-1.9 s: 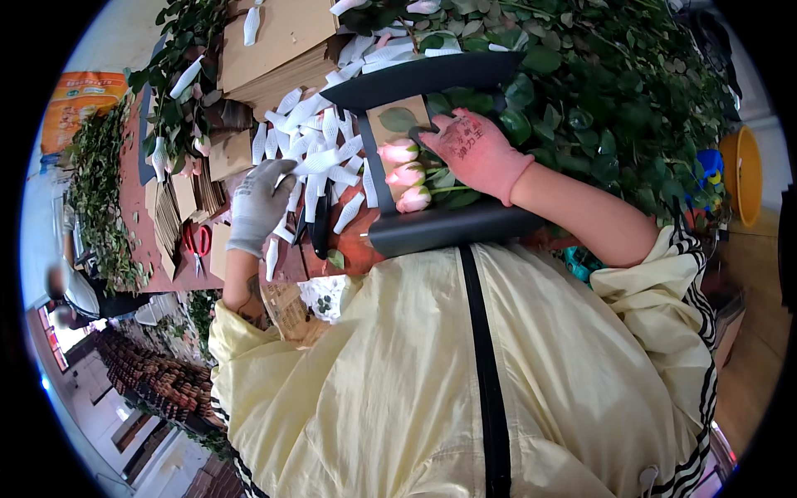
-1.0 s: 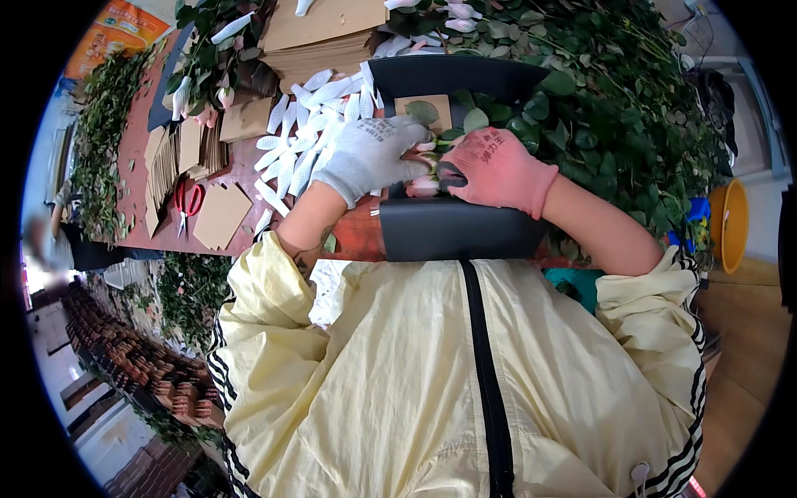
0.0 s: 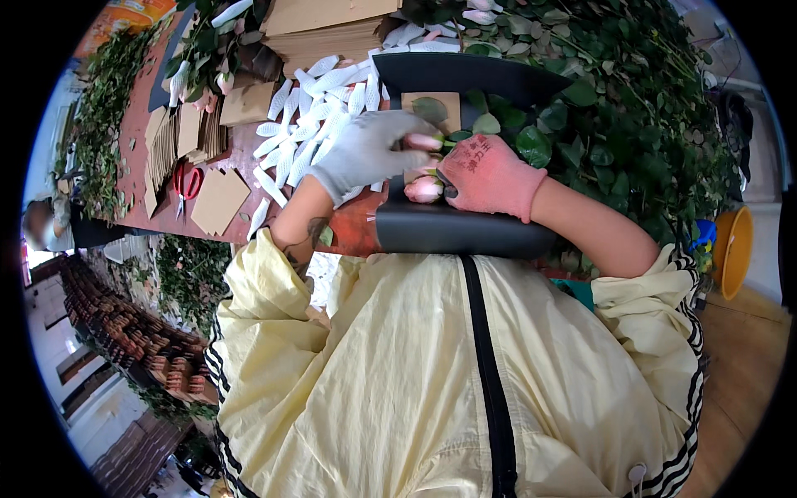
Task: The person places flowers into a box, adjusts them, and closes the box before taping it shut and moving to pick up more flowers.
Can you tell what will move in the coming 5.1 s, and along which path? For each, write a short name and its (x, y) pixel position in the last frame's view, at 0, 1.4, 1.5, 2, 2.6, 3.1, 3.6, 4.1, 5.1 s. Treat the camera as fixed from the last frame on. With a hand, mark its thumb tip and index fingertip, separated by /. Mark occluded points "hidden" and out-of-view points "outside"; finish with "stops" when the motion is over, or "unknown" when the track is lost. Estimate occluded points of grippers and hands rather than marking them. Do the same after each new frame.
pink rose: (423, 141) (433, 123) (433, 123) (432, 125) (429, 128) (420, 132) (444, 136) hidden hidden
left hand: (421, 157)/(422, 137) (417, 198)/(428, 190) (417, 192)/(429, 186) (416, 192)/(428, 192) (419, 192)/(426, 179) (411, 192)/(423, 190) (422, 171)/(445, 146) (407, 173)/(430, 150) (430, 162)/(442, 150)
right hand: (460, 191)/(457, 175) (450, 193)/(456, 177) (450, 193)/(454, 177) (462, 171)/(464, 159) (460, 178)/(461, 159) (466, 154)/(462, 137) (464, 156)/(459, 150) (501, 138)/(489, 100) unknown

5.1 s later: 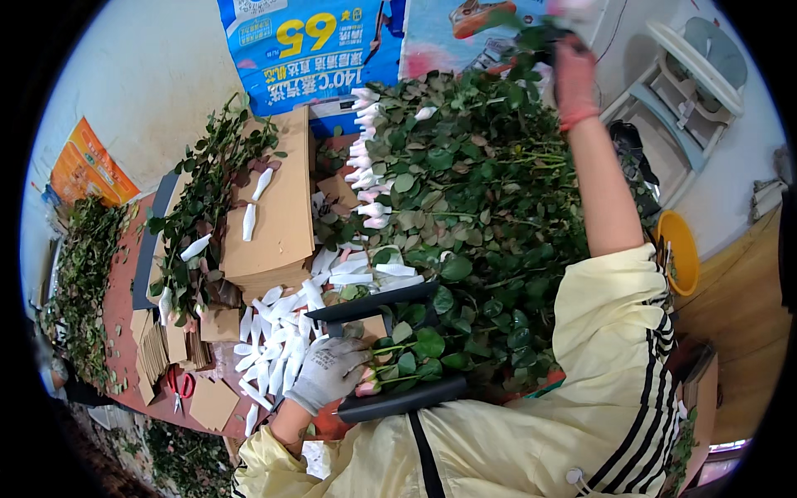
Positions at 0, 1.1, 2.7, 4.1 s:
pink rose: (568, 11) (404, 246) hidden hidden
white mesh bud sleeve: (568, 7) (267, 457) hidden hidden
left hand: (363, 368)/(369, 355) (285, 461)/(284, 457) (369, 360)/(364, 336) (362, 366)/(360, 344)
right hand: (545, 44)/(540, 38) (424, 262)/(409, 232) unknown

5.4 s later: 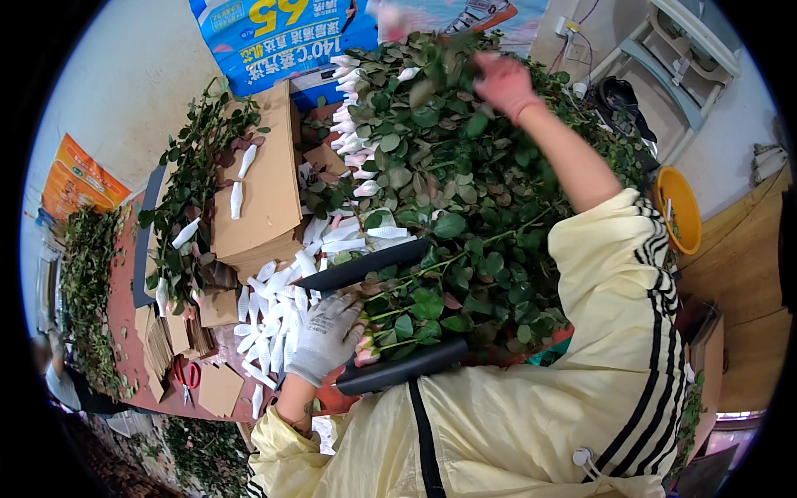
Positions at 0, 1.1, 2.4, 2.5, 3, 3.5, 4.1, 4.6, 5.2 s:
pink rose: (394, 22) (328, 273) (380, 270) (379, 273) (401, 304) (384, 309) (338, 370) (310, 354) (501, 84)
white mesh bud sleeve: (390, 21) (324, 281) (243, 298) (250, 295) hidden hidden hidden hidden hidden
left hand: (361, 329)/(357, 307) (321, 314)/(277, 256) (252, 315)/(217, 282) (262, 315)/(220, 279) (388, 346)/(383, 310) (384, 365)/(364, 289) (347, 403)/(362, 335) (319, 395)/(330, 319) (284, 276)/(273, 218)
right hand: (480, 78)/(478, 64) (380, 279)/(353, 226) (378, 280)/(363, 237) (379, 282)/(363, 239) (396, 283)/(371, 258) (394, 303)/(372, 264) (449, 226)/(413, 181) (355, 243)/(335, 230) (491, 1)/outside

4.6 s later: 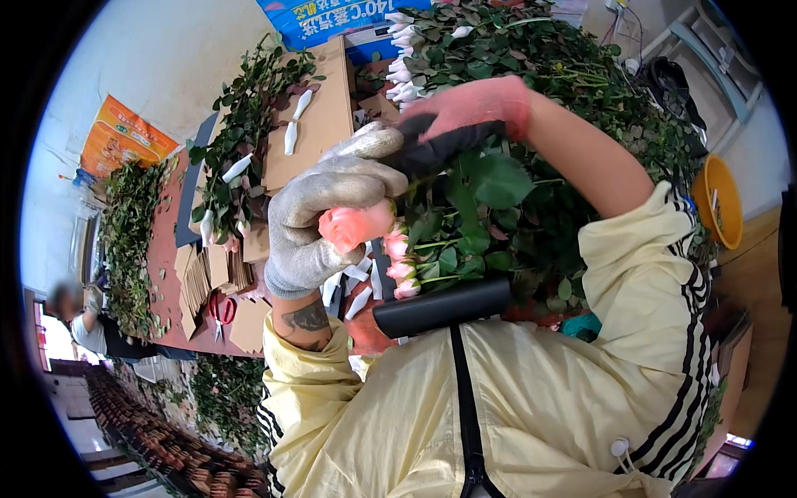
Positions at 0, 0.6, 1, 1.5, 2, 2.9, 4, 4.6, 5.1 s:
pink rose: (355, 225) (542, 20) (352, 127) (326, 154) (354, 185) (388, 222) stops
left hand: (355, 271)/(380, 193) (338, 170)/(332, 127) (420, 143)/(409, 110) (366, 143)/(365, 132) (403, 259)/(401, 222) (421, 278)/(414, 247) (417, 276)/(412, 245) (365, 248)/(357, 236) (387, 251)/(385, 244)
right hand: (409, 155)/(391, 148) outside (453, 115)/(452, 88) (445, 158)/(425, 109) (536, 54)/(491, 26) (434, 229)/(414, 211) (434, 220)/(416, 211) stops

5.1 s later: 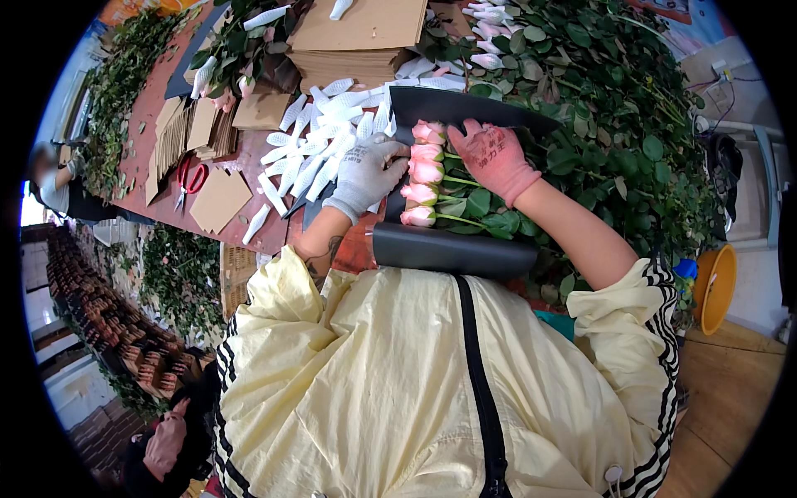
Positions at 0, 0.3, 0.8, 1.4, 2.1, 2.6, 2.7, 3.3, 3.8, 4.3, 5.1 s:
black corrugated wrapper: (458, 183) (458, 183) (458, 183) (458, 183) (458, 183) (458, 183) (458, 183) (458, 183) (458, 197) (457, 175) (456, 202)
left hand: (405, 164)/(405, 155) (356, 139)/(355, 133) (379, 155)/(387, 131) (413, 188)/(429, 162) (426, 178)/(426, 167) (425, 186)/(421, 172) (429, 194)/(416, 172) (356, 218)/(361, 196) (372, 264)/(377, 280) (322, 151)/(342, 152) (399, 233)/(399, 199)
right hand: (468, 149)/(456, 131) (468, 151)/(455, 132) (471, 150)/(459, 132) (470, 154)/(454, 130) (452, 215)/(457, 196) (449, 224)/(458, 204) (446, 225)/(457, 205) (503, 234)/(500, 204) (510, 289)/(498, 235) (510, 208)/(513, 184) (513, 171)/(518, 141)

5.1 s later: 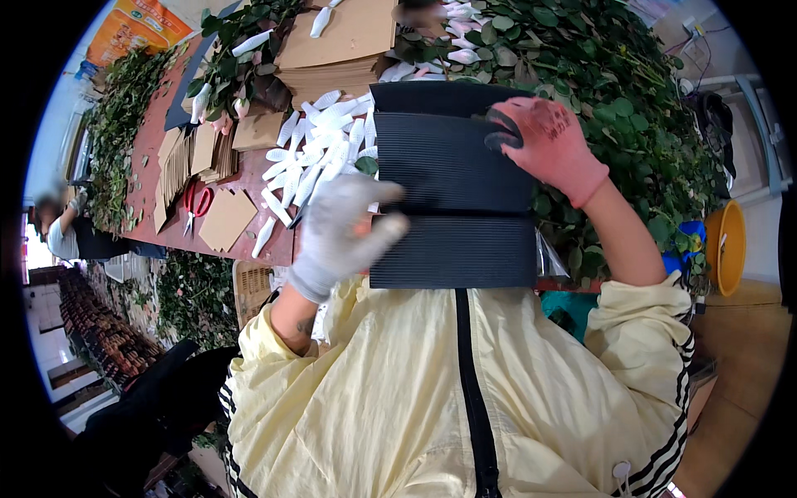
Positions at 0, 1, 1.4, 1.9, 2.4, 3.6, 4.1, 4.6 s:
black corrugated wrapper: (453, 193) (454, 179) stops
black stapler: hidden hidden hidden hidden (317, 175) (327, 119) (335, 102) (341, 97)
left hand: (395, 219)/(391, 186) (395, 122)/(392, 116) (401, 122)/(392, 123) (345, 162)/(341, 152) (326, 179)/(307, 155) (310, 132)/(289, 104) (309, 115)/(299, 82) (330, 85)/(315, 68)
right hand: (499, 149)/(499, 119) (491, 134)/(500, 115) (452, 197)/(442, 158) (439, 187)/(436, 144) (432, 190)/(434, 151) (422, 191)/(423, 150) stops

